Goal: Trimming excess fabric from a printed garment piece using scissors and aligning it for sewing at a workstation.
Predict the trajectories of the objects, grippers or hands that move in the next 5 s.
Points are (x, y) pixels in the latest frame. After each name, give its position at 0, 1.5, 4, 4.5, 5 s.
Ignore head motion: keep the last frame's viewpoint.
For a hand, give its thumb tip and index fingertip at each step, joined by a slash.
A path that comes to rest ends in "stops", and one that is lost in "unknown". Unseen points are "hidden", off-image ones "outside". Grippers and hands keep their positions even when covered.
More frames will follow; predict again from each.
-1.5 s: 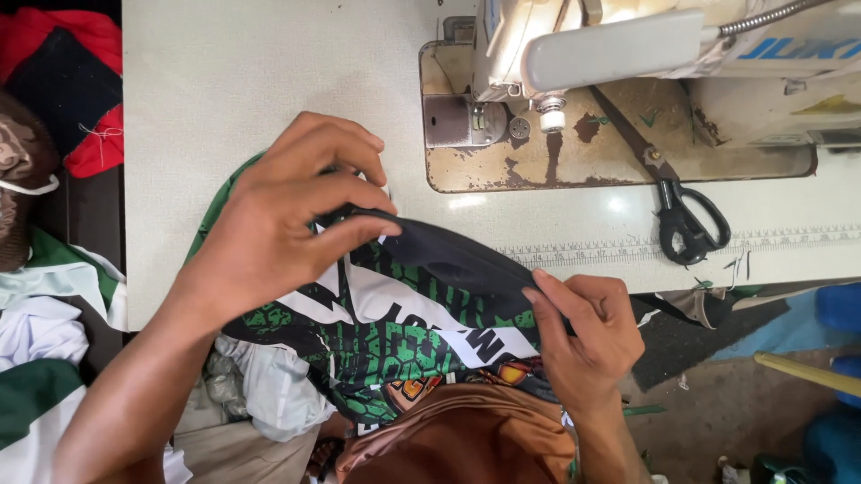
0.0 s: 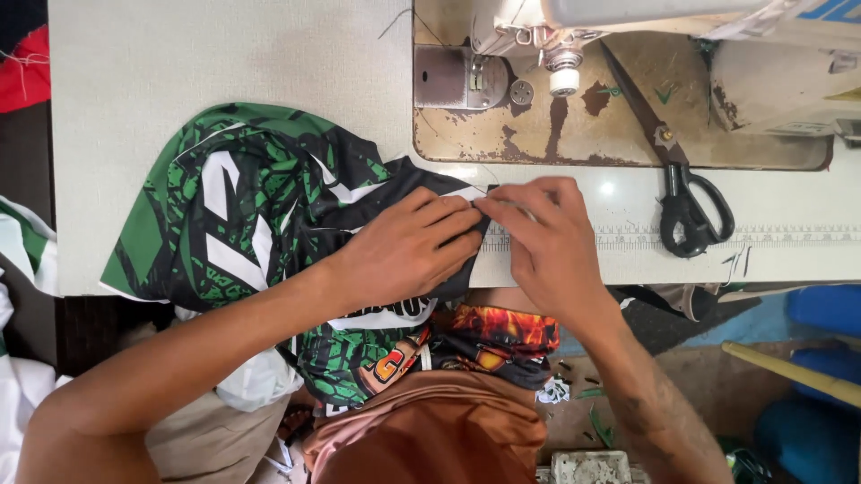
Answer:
green and black printed jersey: (289, 229) (292, 163) (284, 164) (294, 192) (256, 226)
left hand: (476, 250)/(477, 239) (465, 143)/(468, 124) (464, 130)/(473, 107) (292, 203)/(251, 136) (392, 299)/(418, 319)
right hand: (527, 220)/(484, 206) (532, 141)/(480, 107) unknown

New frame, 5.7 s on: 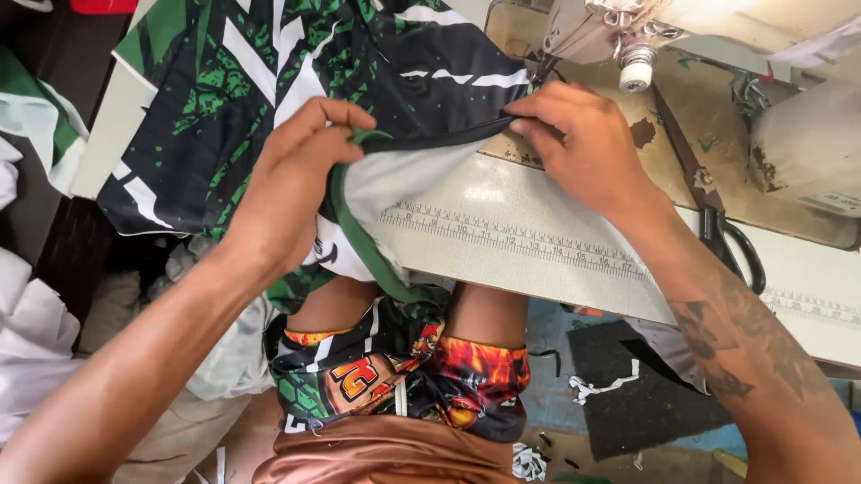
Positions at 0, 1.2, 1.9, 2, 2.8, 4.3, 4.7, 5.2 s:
green and black printed jersey: (296, 94) (329, 93) (334, 113) (337, 114) (358, 90) (391, 222) (386, 251) (531, 284)
left hand: (354, 146)/(367, 137) (430, 103)/(400, 114) (515, 293)/(478, 276) (538, 208)/(527, 198) (511, 152)/(510, 123) unknown
right hand: (516, 125)/(507, 111) (489, 128)/(494, 120) (504, 252)/(498, 238) (506, 251)/(495, 241) (505, 223)/(502, 212) (513, 379)/(496, 370) (417, 263)/(390, 251) (790, 313)/(730, 274)

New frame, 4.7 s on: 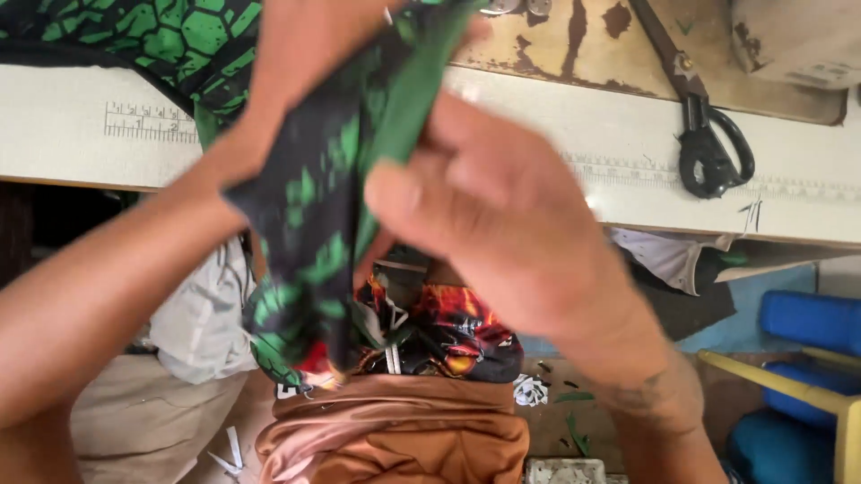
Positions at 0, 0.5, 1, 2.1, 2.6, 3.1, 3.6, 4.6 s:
green and black printed jersey: (343, 161) (519, 185) (290, 97) (285, 4) (305, 2) (319, 25) outside outside
left hand: (480, 73)/(421, 56) (403, 33)/(418, 28) (447, 208)/(434, 179) (501, 50)/(494, 20) (477, 67)/(468, 28) (472, 2)/outside (502, 142)/(466, 128) (414, 176)/(440, 161)
right hand: (377, 148)/(347, 157) (815, 161)/(738, 140) (592, 272)/(586, 259) (529, 195)/(474, 149) (514, 165)/(472, 125) (510, 77)/(479, 49) (503, 138)/(540, 72) (498, 114)/(490, 58)

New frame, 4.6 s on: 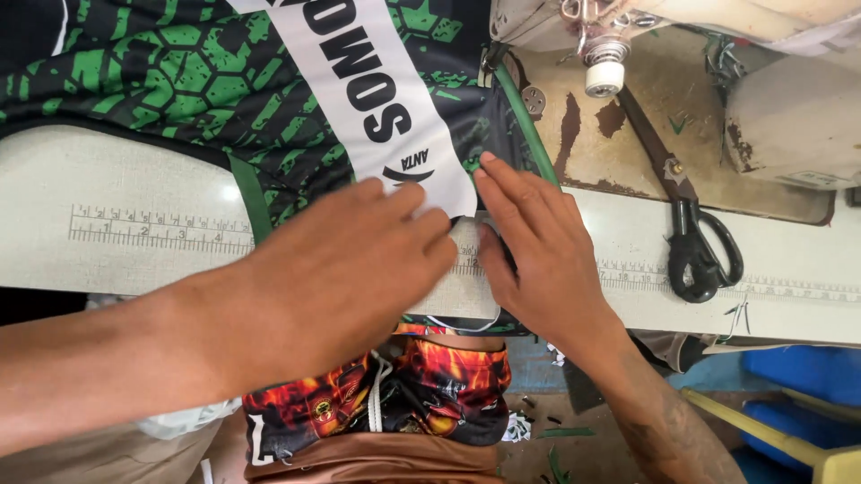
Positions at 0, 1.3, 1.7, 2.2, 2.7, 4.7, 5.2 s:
green and black printed jersey: (309, 108) (342, 150) (336, 108) (331, 133) (338, 107) (327, 11) outside
left hand: (394, 288)/(422, 272) (467, 111)/(459, 68) (469, 37)/outside (463, 113)/(494, 29) (469, 72)/outside unknown
right hand: (483, 225)/(476, 175) (478, 235)/(457, 205) (488, 166)/(462, 141) (492, 173)/(468, 154) (496, 135)/(470, 117) (475, 6)/outside outside

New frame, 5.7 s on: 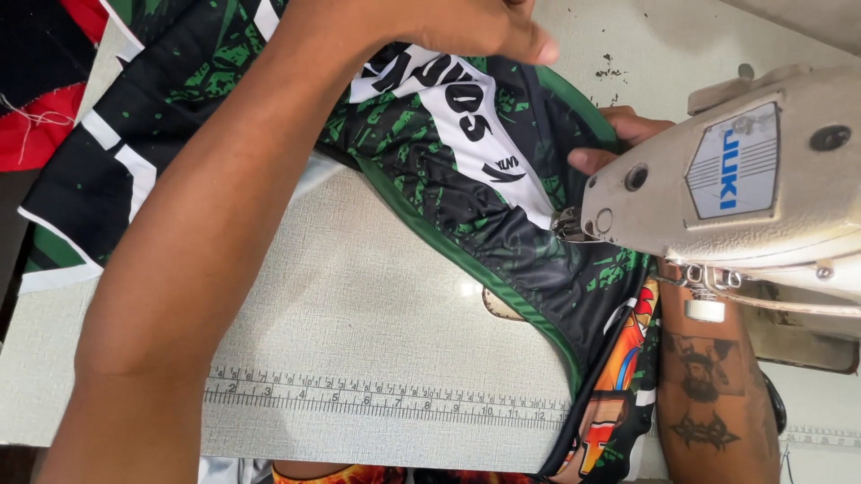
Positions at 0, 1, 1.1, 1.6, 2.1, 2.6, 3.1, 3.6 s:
green and black printed jersey: (390, 134) (406, 174) (424, 185) (413, 166) (416, 183) (431, 186) (422, 181) (409, 176)
left hand: (553, 55)/(510, 49) (498, 150)/(484, 149) (459, 31)/(494, 54) (517, 315)/(515, 282) (532, 342)/(517, 334) (568, 311)/(567, 308) (528, 290)/(528, 270) (501, 310)/(494, 288)
right hand: (582, 154)/(566, 129) (562, 182)/(556, 138) (552, 178)/(572, 112) (569, 389)/(570, 373) (591, 294)/(592, 280) (575, 283)/(579, 272) (562, 311)/(557, 306) (593, 296)/(554, 280)

